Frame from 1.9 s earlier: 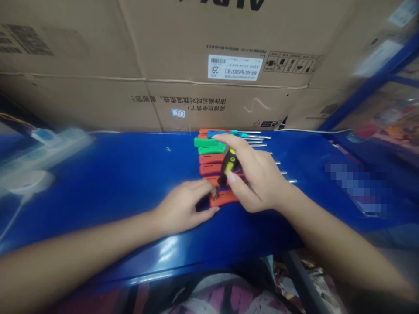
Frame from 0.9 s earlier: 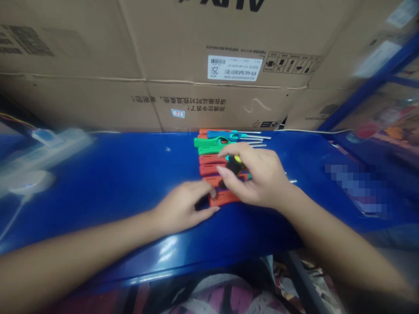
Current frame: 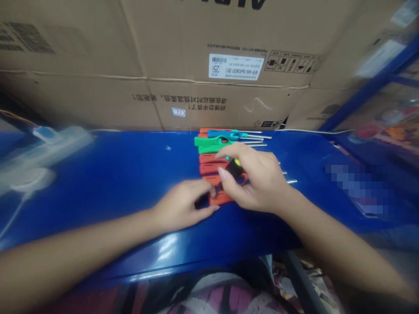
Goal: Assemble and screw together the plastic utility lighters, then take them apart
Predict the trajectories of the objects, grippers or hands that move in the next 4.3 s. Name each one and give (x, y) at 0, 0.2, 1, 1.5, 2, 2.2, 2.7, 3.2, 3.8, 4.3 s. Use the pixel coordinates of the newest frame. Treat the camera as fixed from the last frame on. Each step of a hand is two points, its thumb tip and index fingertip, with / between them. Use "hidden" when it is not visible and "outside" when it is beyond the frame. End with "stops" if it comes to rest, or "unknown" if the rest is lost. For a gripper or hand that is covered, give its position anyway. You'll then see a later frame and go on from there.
right hand: (224, 173)/(216, 158) (222, 179)/(213, 160) (224, 179)/(211, 155) (225, 174)/(216, 157) (221, 176)/(214, 155) (224, 174)/(214, 155) (227, 175)/(213, 155) (221, 175)/(217, 156) (225, 176)/(215, 149) (227, 172)/(220, 154)

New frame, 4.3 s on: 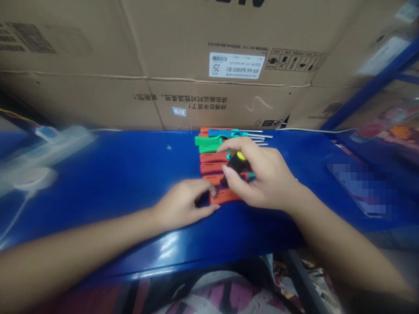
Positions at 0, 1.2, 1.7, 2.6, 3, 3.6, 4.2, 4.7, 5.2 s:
black and yellow screwdriver: (236, 164) (251, 157) (251, 157) (252, 157) (249, 157) (232, 158) (237, 158) (234, 163) (235, 163)
orange utility lighter: (231, 195) (235, 203) stops
orange utility lighter: (217, 180) (217, 180) (217, 180) (217, 180) (217, 180) (227, 181) (229, 186) stops
left hand: (216, 206)/(213, 200) (219, 197)/(209, 198) (216, 201)/(211, 198) (169, 142)/(168, 144) (177, 143)/(176, 144) (208, 191)/(214, 179) (210, 197)/(217, 183) stops
right hand: (227, 171)/(220, 153) (246, 163)/(243, 161) (246, 163)/(243, 161) (247, 162)/(245, 162) (245, 160)/(242, 159) (227, 157)/(227, 154) (231, 158)/(233, 157) (229, 164)/(229, 163) (227, 164)/(230, 164)

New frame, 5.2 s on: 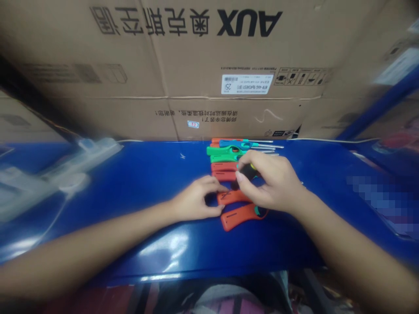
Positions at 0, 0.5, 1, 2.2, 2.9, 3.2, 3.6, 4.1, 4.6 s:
black and yellow screwdriver: (245, 174) (219, 169) (230, 167) (231, 167) (232, 169) (230, 170) (229, 171) (228, 170) (231, 172)
orange utility lighter: (238, 196) (229, 201) stops
left hand: (221, 207)/(230, 194) (223, 207)/(234, 193) (221, 206)/(230, 196) (221, 206)/(227, 196) (221, 207)/(228, 197) (222, 208)/(228, 199) (223, 208)/(229, 199) (226, 224)/(234, 195) (225, 223)/(231, 199)
right hand: (238, 175)/(241, 175) (214, 173)/(215, 165) (222, 169)/(218, 158) (224, 174)/(221, 156) (225, 174)/(218, 158) (226, 174)/(218, 157) (221, 177)/(219, 160) (223, 175)/(216, 156) (226, 175)/(217, 159)

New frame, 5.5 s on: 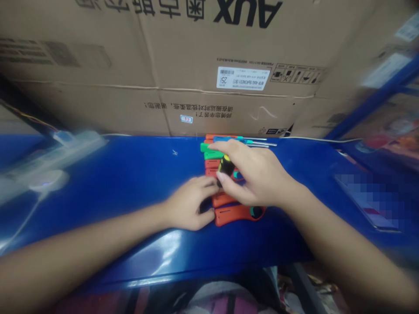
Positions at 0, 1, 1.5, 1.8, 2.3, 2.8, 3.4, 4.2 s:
left hand: (212, 210)/(227, 197) (215, 208)/(226, 198) (215, 208)/(221, 196) (215, 207)/(219, 198) stops
right hand: (220, 175)/(211, 151) (223, 172)/(220, 161) (224, 173)/(217, 158) (226, 173)/(215, 152) (222, 173)/(218, 154) (226, 177)/(216, 158) (225, 176)/(215, 156) (223, 177)/(214, 154)

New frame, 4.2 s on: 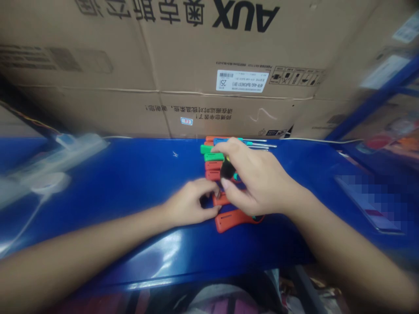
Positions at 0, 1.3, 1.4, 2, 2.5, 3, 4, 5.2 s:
black and yellow screwdriver: (227, 170) (235, 171) (244, 170) (239, 172) (237, 172) (235, 173) (234, 155) (234, 159)
orange utility lighter: (224, 199) (228, 198) (231, 198) (235, 198) stops
red-orange utility lighter: (213, 175) (213, 175) (213, 175) (213, 175) (213, 175) (213, 175) (225, 177) (229, 183)
left hand: (216, 207)/(218, 202) (216, 207)/(219, 201) (217, 206)/(219, 202) (216, 201)/(218, 197) (215, 185)/(213, 188) (175, 146)/(172, 149) (210, 181)/(213, 175) (213, 189)/(217, 180)
right hand: (223, 179)/(214, 156) (233, 176)/(223, 166) (238, 174)/(230, 169) (235, 171)/(229, 168) (233, 172)/(230, 170) (232, 173)/(230, 170) (228, 157)/(227, 148) (229, 158)/(229, 155)

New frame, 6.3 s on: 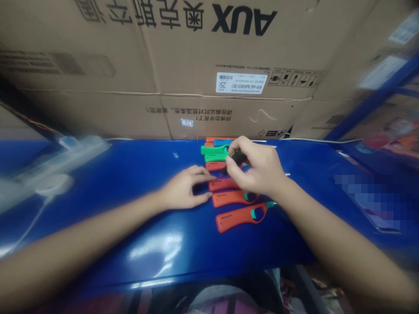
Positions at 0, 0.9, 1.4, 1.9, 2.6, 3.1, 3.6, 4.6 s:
black and yellow screwdriver: (236, 160) (213, 154) (202, 161) (199, 172) (220, 149) (220, 153) (215, 149) (211, 153)
right hand: (230, 160)/(232, 159) (205, 150)/(208, 147) (197, 162)/(193, 150) (195, 171)/(187, 162) (214, 151)/(219, 147) (215, 147)/(213, 145) (210, 149)/(203, 134) (203, 156)/(201, 139)

